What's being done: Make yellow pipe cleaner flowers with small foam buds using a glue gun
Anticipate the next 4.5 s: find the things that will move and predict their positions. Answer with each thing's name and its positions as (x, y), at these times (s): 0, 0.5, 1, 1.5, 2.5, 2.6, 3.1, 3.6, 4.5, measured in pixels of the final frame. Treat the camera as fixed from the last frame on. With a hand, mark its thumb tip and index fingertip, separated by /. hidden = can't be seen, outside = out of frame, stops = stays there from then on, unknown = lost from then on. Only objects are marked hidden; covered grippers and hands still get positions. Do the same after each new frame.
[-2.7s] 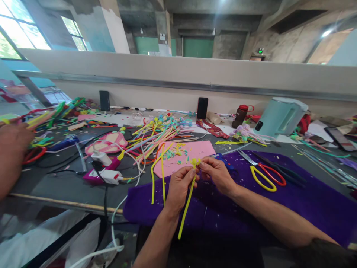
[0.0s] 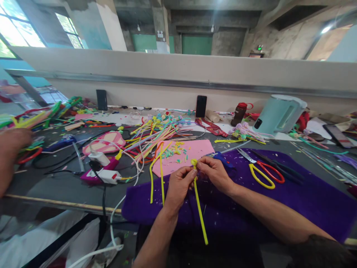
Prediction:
yellow pipe cleaner flower: (197, 197) (193, 197) (186, 194) (194, 191) (203, 172) (203, 173) (201, 175) (200, 176) (198, 175)
left hand: (197, 172)/(197, 176) (195, 170)/(196, 174) (193, 170)/(196, 172) (192, 169)/(194, 167) (203, 153)/(202, 150) (202, 152)/(202, 150) (202, 154)/(202, 154) (202, 155)/(201, 155) (205, 158)/(204, 160)
right hand: (199, 165)/(198, 170) (200, 163)/(199, 170) (201, 163)/(203, 169) (194, 174)/(193, 175) (204, 157)/(203, 162) (203, 158)/(203, 163) (201, 161)/(201, 164) (200, 162)/(200, 167) (208, 154)/(206, 152)

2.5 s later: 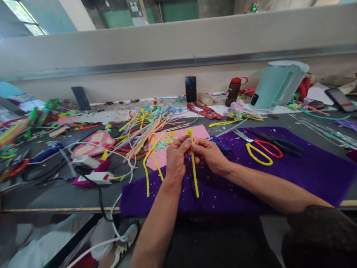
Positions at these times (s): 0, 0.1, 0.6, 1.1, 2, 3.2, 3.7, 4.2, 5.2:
yellow pipe cleaner flower: (194, 162) (193, 162) (192, 164) (191, 166) (188, 165) (188, 164) (189, 167) (196, 165) (194, 169)
left hand: (191, 141)/(191, 138) (191, 141)/(191, 138) (191, 142)/(191, 143) (190, 143)/(190, 144) (195, 146)/(194, 148) (195, 147)/(195, 148) (190, 144)/(190, 144) (193, 146)/(192, 142) (192, 145)/(190, 148)
right hand: (192, 146)/(193, 151) (192, 147)/(193, 152) (190, 150)/(191, 153) (189, 152)/(190, 156) (197, 142)/(194, 140) (197, 141)/(198, 143) (192, 145)/(193, 150) (191, 148)/(193, 153) (189, 153)/(189, 156)

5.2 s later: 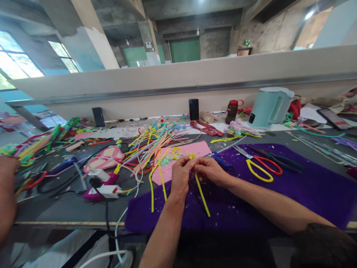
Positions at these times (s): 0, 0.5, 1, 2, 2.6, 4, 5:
yellow pipe cleaner flower: (199, 183) (200, 180) (200, 180) (201, 178) (200, 174) stops
left hand: (196, 160)/(195, 163) (195, 159)/(193, 155) (196, 161)/(195, 157) (195, 160)/(196, 161) (192, 158)/(193, 158) stops
right hand: (194, 167)/(194, 170) (195, 164)/(195, 169) (196, 165)/(195, 170) (196, 166)/(197, 170) (199, 157)/(195, 154) (198, 160)/(193, 155) (195, 165)/(196, 169)

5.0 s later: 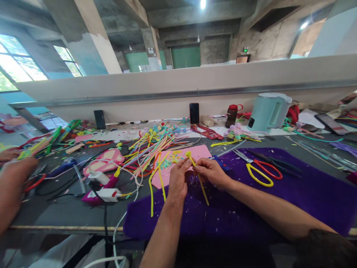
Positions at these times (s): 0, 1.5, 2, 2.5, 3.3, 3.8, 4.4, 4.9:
yellow pipe cleaner flower: (200, 178) (199, 184) (203, 192) (192, 182) (195, 187) (192, 187) (195, 180) (194, 179)
blue glue gun: (218, 161) (218, 161) (218, 161) (218, 161) (217, 153) (219, 152) (218, 149) (216, 156)
left hand: (192, 161)/(193, 160) (197, 167)/(201, 170) (198, 167)/(204, 170) (187, 163)/(191, 165) (189, 165)/(191, 166) (185, 165)/(187, 166) (185, 164)/(187, 164) (186, 163)/(187, 163)
right hand: (195, 168)/(197, 172) (220, 171)/(221, 164) (218, 161)/(219, 158) (218, 166)/(222, 162) (218, 163)/(217, 161) (220, 150)/(216, 156) (219, 160)/(214, 161) (217, 169)/(212, 169)

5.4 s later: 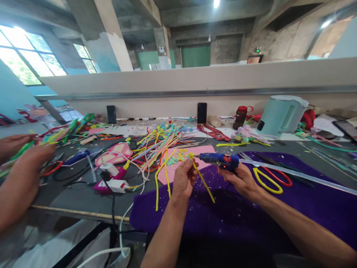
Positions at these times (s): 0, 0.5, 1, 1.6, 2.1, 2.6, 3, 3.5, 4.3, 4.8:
right hand: (224, 173)/(223, 176) (223, 173)/(220, 173) (223, 173)/(221, 174) (223, 173)/(220, 172) (222, 173)/(219, 171) (223, 173)/(221, 174) (223, 174)/(219, 172) (222, 173)/(219, 171) (226, 167)/(223, 169) (220, 164)/(223, 168)

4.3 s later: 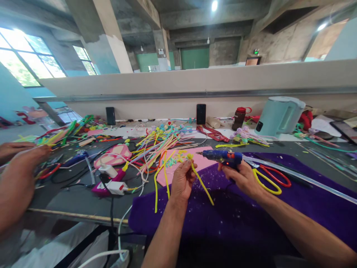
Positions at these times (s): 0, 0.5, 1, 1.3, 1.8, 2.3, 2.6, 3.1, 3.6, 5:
yellow pipe cleaner flower: (200, 179) (203, 182) (207, 184) (205, 184) (207, 183) (216, 182) (219, 186) (221, 187) (215, 184) (204, 184)
blue glue gun: (224, 156) (217, 162) (211, 167) stops
left hand: (191, 163)/(192, 162) (193, 165)/(196, 165) (200, 167)/(202, 168) (202, 166)/(203, 169) (203, 166)/(204, 167) (199, 166)/(197, 175) (203, 168)/(201, 178) (208, 172)/(213, 169) (209, 173)/(213, 176) (199, 167)/(202, 170)
right hand: (225, 168)/(222, 170) (219, 165)/(222, 169) (214, 168)/(211, 170) (207, 175)/(207, 177) (206, 174)/(207, 176) (211, 172)/(213, 174) (213, 175)/(215, 177) (214, 174)/(217, 176) (214, 174)/(215, 179) (205, 159)/(204, 158)

